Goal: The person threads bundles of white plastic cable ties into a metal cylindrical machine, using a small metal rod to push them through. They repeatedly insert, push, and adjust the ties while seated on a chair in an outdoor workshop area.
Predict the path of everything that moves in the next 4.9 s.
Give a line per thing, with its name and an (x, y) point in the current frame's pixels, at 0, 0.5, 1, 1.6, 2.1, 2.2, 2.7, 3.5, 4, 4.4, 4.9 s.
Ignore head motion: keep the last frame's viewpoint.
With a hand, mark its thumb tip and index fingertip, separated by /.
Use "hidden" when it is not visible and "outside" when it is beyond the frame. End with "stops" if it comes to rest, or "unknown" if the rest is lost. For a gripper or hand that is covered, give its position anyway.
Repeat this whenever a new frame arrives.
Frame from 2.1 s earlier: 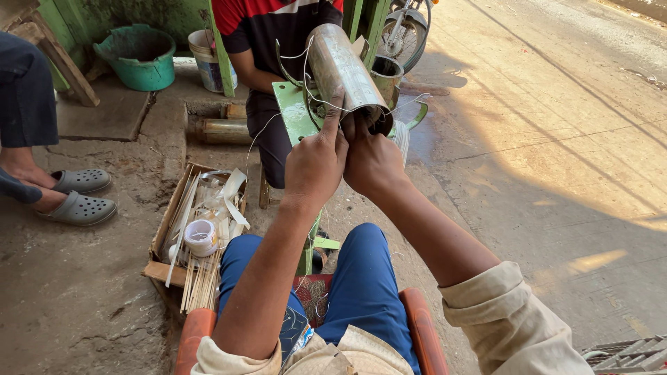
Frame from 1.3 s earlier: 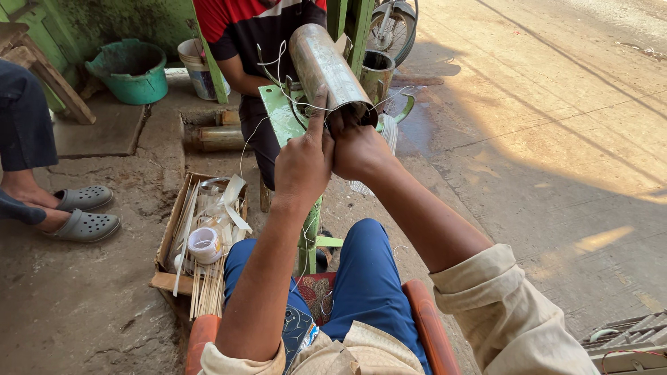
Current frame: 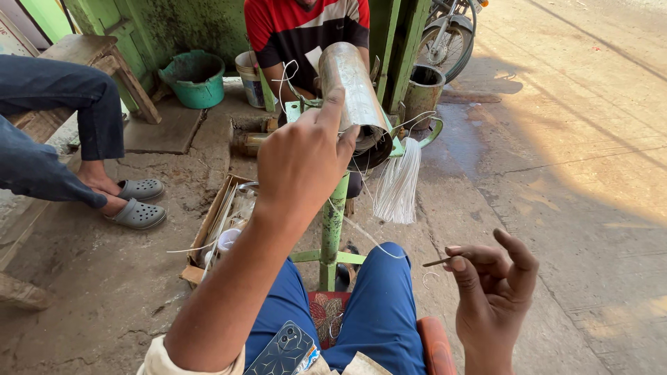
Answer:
shiny metal cylinder (motor stator): (353, 102) (336, 105) (334, 102) (332, 101) (332, 100) (333, 99) (336, 101) (337, 99) (339, 97) stops
green swivel cradle with curved prongs: (313, 115) (339, 136) (320, 133) stops
small thin metal rod: (438, 261) (427, 249) (404, 195) hidden hidden hidden hidden hidden hidden hidden hidden
left hand: (356, 129)/(336, 89) (327, 151)/(311, 122) (364, 194)/(348, 194) (346, 183)/(341, 166) (342, 192)/(340, 174) (340, 201)/(337, 195) (336, 182)/(318, 162) (332, 162)/(319, 106) (333, 161)/(318, 109) stops
right hand: (465, 262)/(484, 250) (444, 268)/(459, 264) (426, 211)/(431, 209) (352, 146)/(352, 138) (353, 150)/(351, 145) (356, 156)/(354, 150) (357, 166)/(352, 160) (350, 163)/(350, 161) (356, 158)/(357, 158) (351, 152)/(352, 150) (354, 154)/(354, 153)

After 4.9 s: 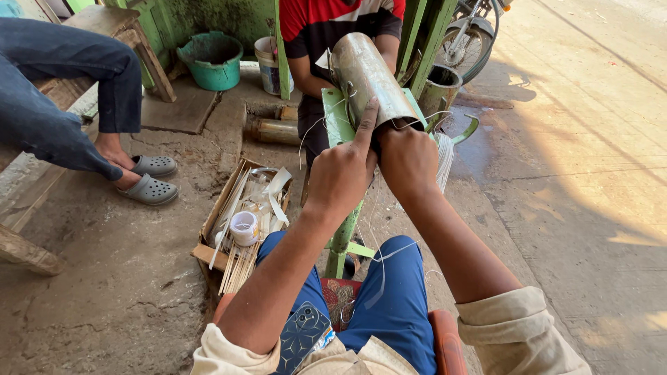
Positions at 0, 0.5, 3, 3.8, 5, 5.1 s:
red-tipped mallet with metal handle: hidden hidden hidden (217, 353) (209, 263) (276, 271)
dark wooden stick: hidden hidden hidden (231, 347) (228, 291) (292, 293)
right hand: (389, 145)/(388, 144) (385, 153)/(383, 143) (443, 322)/(457, 308) (441, 297)/(455, 290) (319, 338)/(317, 331) (297, 333)/(294, 328)

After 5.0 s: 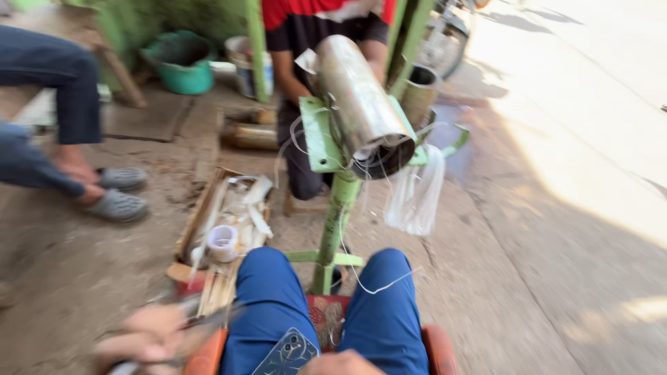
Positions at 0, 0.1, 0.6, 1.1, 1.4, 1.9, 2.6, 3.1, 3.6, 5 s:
red-tipped mallet with metal handle: (182, 300) (254, 311) (391, 307) (551, 347) (564, 320) (570, 333) (383, 198) (616, 319) (592, 359) (471, 336)
dark wooden stick: (203, 331) (272, 336) (368, 309) (406, 353) (363, 313) (408, 229) (407, 253) (410, 251) (418, 238) (395, 219)
left hand: (182, 314)/(187, 283) (205, 297)/(217, 267) (348, 278)/(358, 275) (266, 312)/(295, 311) (362, 338)/(363, 343) (500, 329)/(466, 311) (475, 316)/(443, 320) (496, 342)/(464, 343) (507, 293)/(477, 293) (459, 257)/(441, 262)
right hand: (305, 372)/(303, 363) (281, 368)/(278, 362) (432, 323)/(427, 326) (568, 344)/(546, 339) (545, 337)/(559, 329) (545, 344)/(542, 348) (421, 220)/(413, 195) (602, 328)/(593, 300) (588, 351)/(572, 328) (492, 359)/(471, 338)

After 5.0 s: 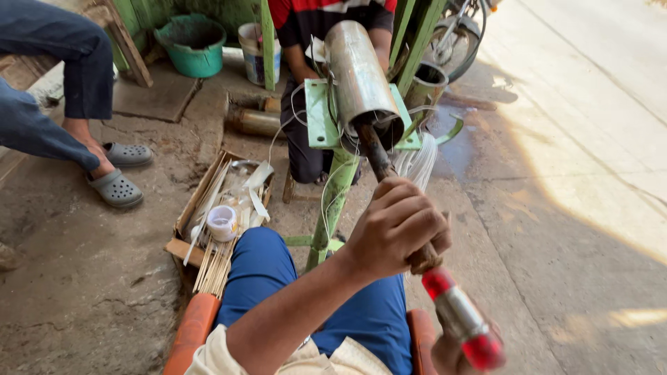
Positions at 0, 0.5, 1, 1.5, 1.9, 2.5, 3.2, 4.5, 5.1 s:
shiny metal cylinder (motor stator): (362, 85) (362, 85) (362, 85) (362, 85) (362, 85) (362, 85) (362, 85) (378, 86) (351, 80)
green swivel cradle with curved prongs: (340, 117) (340, 117) (340, 117) (340, 117) (340, 117) (340, 117) (340, 117) (348, 128) (327, 108)
red-tipped mallet with metal handle: (462, 318) (467, 326) (515, 330) (490, 303) (601, 314) (415, 298) hidden hidden hidden
dark wooden stick: (394, 195) (397, 199) (384, 232) (368, 268) (388, 223) (321, 286) hidden hidden hidden
left hand: (456, 234)/(437, 236) (452, 248)/(436, 246) unknown
right hand: (481, 339)/(462, 321) (481, 345)/(458, 332) (500, 346)/(485, 323) (485, 320)/(473, 314) (544, 307)/(518, 297) (407, 307)/(411, 288) (385, 301)/(393, 274) (425, 151)/(425, 125) (397, 196)/(397, 175)

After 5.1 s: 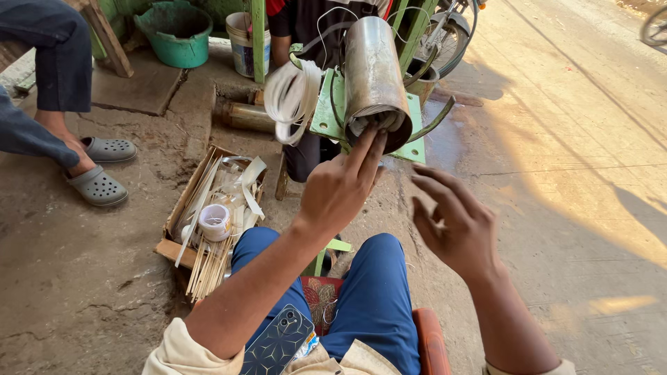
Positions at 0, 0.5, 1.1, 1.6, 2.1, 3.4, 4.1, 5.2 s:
shiny metal cylinder (motor stator): (375, 80) (395, 81) (387, 81) (380, 78) (382, 80) (379, 85) (384, 80) (387, 92)
green swivel cradle with curved prongs: (360, 117) (360, 117) (360, 117) (360, 117) (360, 117) (375, 135) (351, 126) (347, 111)
left hand: (381, 171)/(375, 138) (363, 152)/(359, 150) (357, 159)/(356, 169) (365, 160)/(362, 167) (361, 155)/(365, 138) (318, 94)/(288, 94) (424, 114)/(412, 129) (369, 136)/(350, 142)
right hand: (415, 200)/(417, 179) (396, 155)/(395, 118) (409, 150)/(408, 150) (396, 141)/(398, 141) (397, 174)/(391, 125) (415, 287)/(412, 271) (422, 282)/(420, 272) (386, 164)/(386, 129)

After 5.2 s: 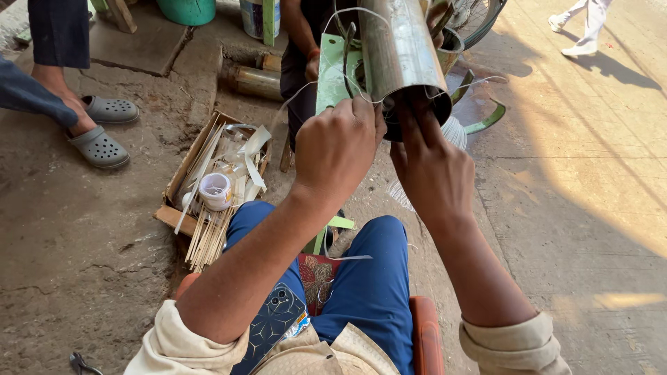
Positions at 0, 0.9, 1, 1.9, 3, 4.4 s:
left hand: (379, 108)/(356, 114) (380, 123)/(343, 87) (385, 116)/(343, 62) (379, 109)/(358, 75) (380, 114)/(359, 85) (380, 113)/(357, 85)
right hand: (396, 142)/(399, 101) (473, 221)/(471, 215) (462, 221)/(462, 220) (401, 228)/(404, 223) stops

